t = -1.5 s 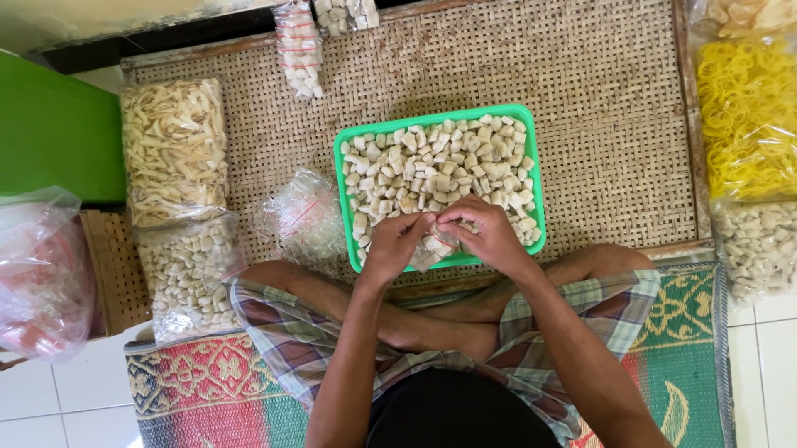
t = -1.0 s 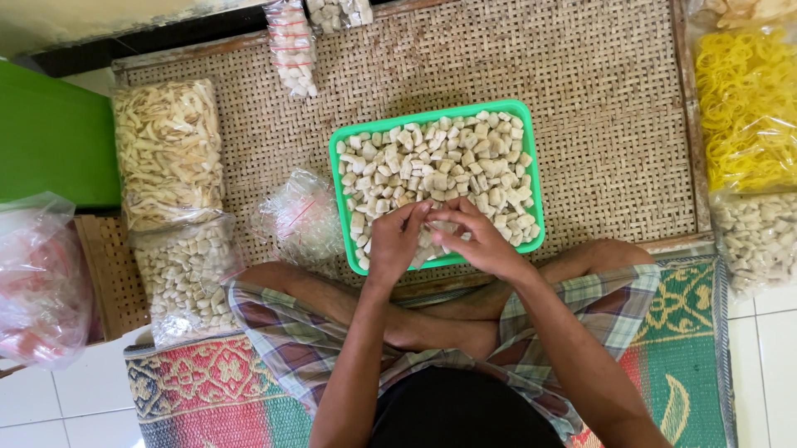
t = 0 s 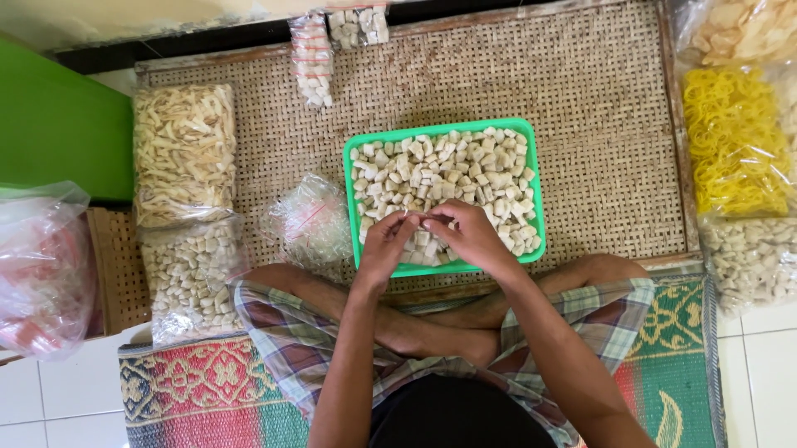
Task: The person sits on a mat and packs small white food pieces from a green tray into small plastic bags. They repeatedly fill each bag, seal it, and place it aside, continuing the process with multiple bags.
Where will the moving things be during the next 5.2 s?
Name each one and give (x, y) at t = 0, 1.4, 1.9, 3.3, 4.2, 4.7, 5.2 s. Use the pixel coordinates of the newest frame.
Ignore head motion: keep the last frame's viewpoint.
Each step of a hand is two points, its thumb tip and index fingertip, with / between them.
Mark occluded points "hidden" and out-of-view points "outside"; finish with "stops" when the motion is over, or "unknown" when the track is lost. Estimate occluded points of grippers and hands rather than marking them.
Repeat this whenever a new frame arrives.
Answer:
small filled plastic bag: (423, 241) (319, 99) (314, 100) (324, 111) stops
small clear zip bag: hidden hidden hidden hidden (326, 262) (329, 268) (413, 263)
left hand: (417, 217)/(425, 212) (317, 226)/(308, 207) (318, 225)/(309, 202) (328, 245)/(309, 231) (308, 264)/(308, 261) (316, 272)/(316, 271) (416, 265)/(419, 256)
right hand: (427, 225)/(425, 220) (315, 89)/(319, 94) (312, 89)/(309, 81) (453, 283)/(448, 281) (330, 275)/(322, 227) (336, 247)/(330, 237) (420, 243)/(409, 240)

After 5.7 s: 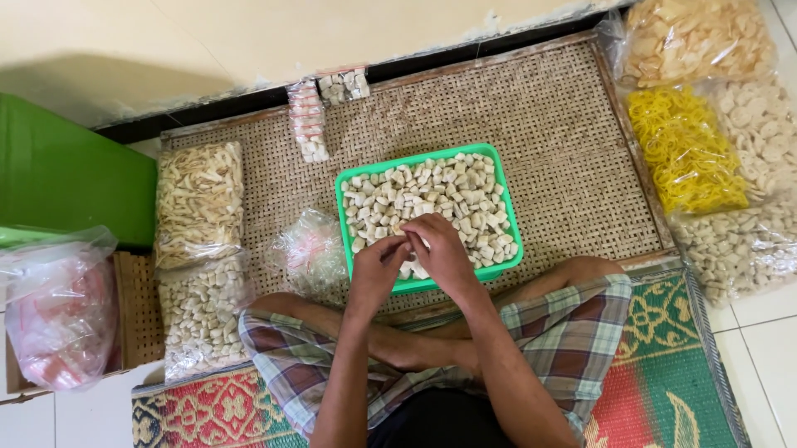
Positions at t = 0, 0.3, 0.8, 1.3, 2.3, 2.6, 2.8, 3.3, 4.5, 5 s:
small clear zip bag: (407, 244) (406, 231) (418, 239) (413, 242) (400, 246) (388, 246) (383, 242) (400, 238) (416, 235) (428, 243)
left hand: (409, 244)/(413, 239) (403, 235)/(408, 233) (417, 255)/(409, 259) (402, 256)/(398, 240) (395, 255)/(395, 247) (379, 243)/(376, 238) (372, 239)/(368, 231) (390, 233)/(385, 224) (406, 244)/(406, 234) (413, 246)/(414, 239)
right hand: (409, 234)/(399, 231) (412, 232)/(409, 225) (432, 247)/(428, 243) (425, 253)/(424, 250) (405, 258)/(406, 253) (431, 211)/(428, 201) (425, 209)/(426, 206) (426, 248)/(427, 240) (427, 249)/(423, 230) (434, 260)/(431, 240)

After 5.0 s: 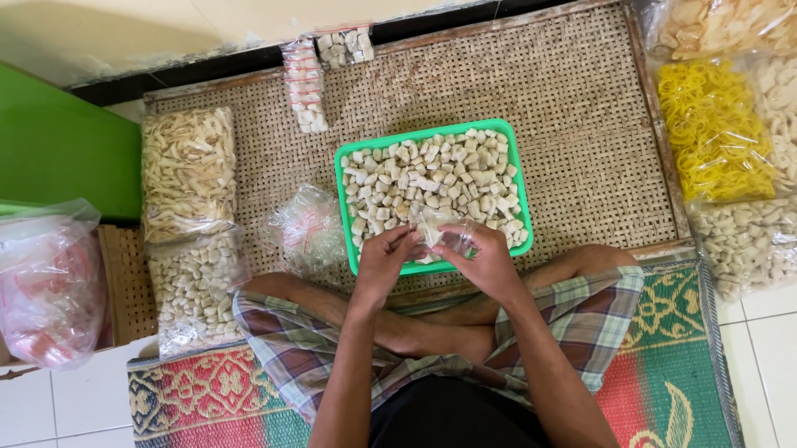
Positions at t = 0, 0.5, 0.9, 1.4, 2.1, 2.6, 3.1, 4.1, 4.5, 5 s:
small clear zip bag: (435, 233) (436, 236) (431, 238) (414, 224) (389, 205) (384, 206) (375, 207) (420, 222) (426, 229) (435, 226)
left hand: (418, 235)/(419, 226) (424, 237)/(423, 220) (417, 229)/(423, 224) (385, 218)/(397, 220) (372, 209)/(377, 209) (360, 211)/(372, 206) (352, 212)/(363, 207) (404, 218)/(412, 215) (421, 224)/(417, 218) (432, 224)/(431, 216)
right hand: (440, 251)/(438, 230) (444, 251)/(441, 244) (439, 249)/(429, 240) (455, 229)/(442, 215) (439, 219)/(443, 216) (447, 218)/(446, 217) (429, 214)/(431, 217) (434, 218)/(438, 210) (445, 232)/(446, 229) (451, 220)/(449, 211)

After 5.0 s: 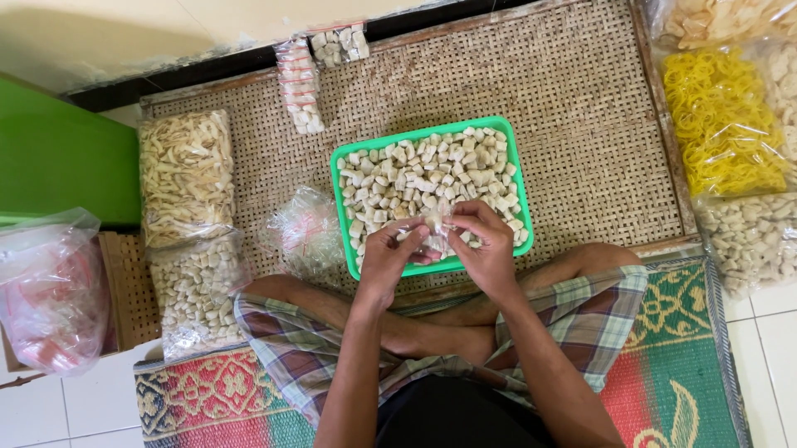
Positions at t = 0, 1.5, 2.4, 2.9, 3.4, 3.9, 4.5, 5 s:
small clear zip bag: (430, 231) (418, 238) (370, 215) (362, 218) (362, 219) (373, 221) (361, 221) (363, 223)
left hand: (426, 230)/(426, 221) (399, 226)/(415, 220) (341, 213)/(358, 211) (333, 214)/(348, 216) (334, 217)/(349, 217) (343, 219)/(356, 221) (331, 219)/(345, 218) (335, 220)/(348, 219)
right hand: (446, 226)/(443, 217) (433, 240)/(418, 217) (414, 258)/(410, 250) (399, 243)/(396, 232) (402, 263)/(395, 260) (418, 236)/(417, 223) (424, 233)/(416, 229) (402, 242)/(402, 240)

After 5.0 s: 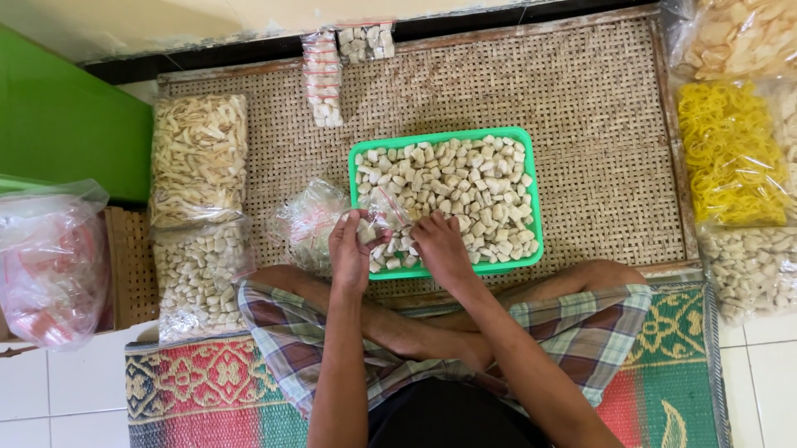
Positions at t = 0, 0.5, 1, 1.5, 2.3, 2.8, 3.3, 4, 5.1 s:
small clear zip bag: (380, 219) (405, 221) (414, 229) (426, 236) (436, 243) (434, 246) (423, 240) (382, 218) (420, 231)
left hand: (352, 214)/(365, 214) (377, 214)/(390, 215) (419, 227)/(416, 215) (442, 234)/(436, 219) (437, 230)/(444, 220) (413, 226)/(437, 212) (415, 232)/(424, 225) (367, 216)/(374, 207) (422, 223)/(428, 214)
right hand: (415, 242)/(416, 240) (435, 219)/(440, 212) (438, 223)/(430, 217) (455, 235)/(447, 231) (461, 239)/(458, 256) (460, 243)/(462, 263) (450, 235)/(440, 250) (407, 252)/(407, 241) (440, 232)/(440, 221)

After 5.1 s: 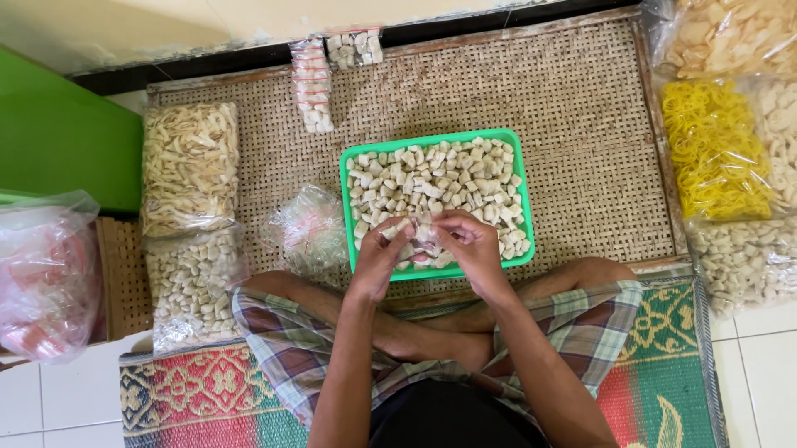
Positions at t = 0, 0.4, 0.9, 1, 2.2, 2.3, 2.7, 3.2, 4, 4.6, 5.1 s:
small clear zip bag: (412, 233) (420, 243) (420, 246) (420, 247) (429, 246) (428, 245) (418, 237) (373, 218) (382, 224) (391, 224) (403, 230)
left hand: (414, 225)/(419, 215) (424, 232)/(428, 223) (418, 227)/(432, 218) (417, 229)/(431, 216) (423, 231)/(436, 224) (423, 233)/(433, 220) (421, 236)/(421, 210) (377, 220)/(368, 193) (389, 225)/(383, 202) (398, 237)/(388, 201) (411, 240)/(403, 202)
right hand: (431, 234)/(431, 222) (439, 248)/(435, 237) (434, 255)/(430, 246) (434, 257)/(430, 249) (444, 258)/(438, 239) (441, 256)/(438, 243) (437, 242)/(432, 239) (415, 260)/(413, 253) (403, 259)/(404, 259) (417, 247)/(411, 237) (444, 227)/(438, 220)

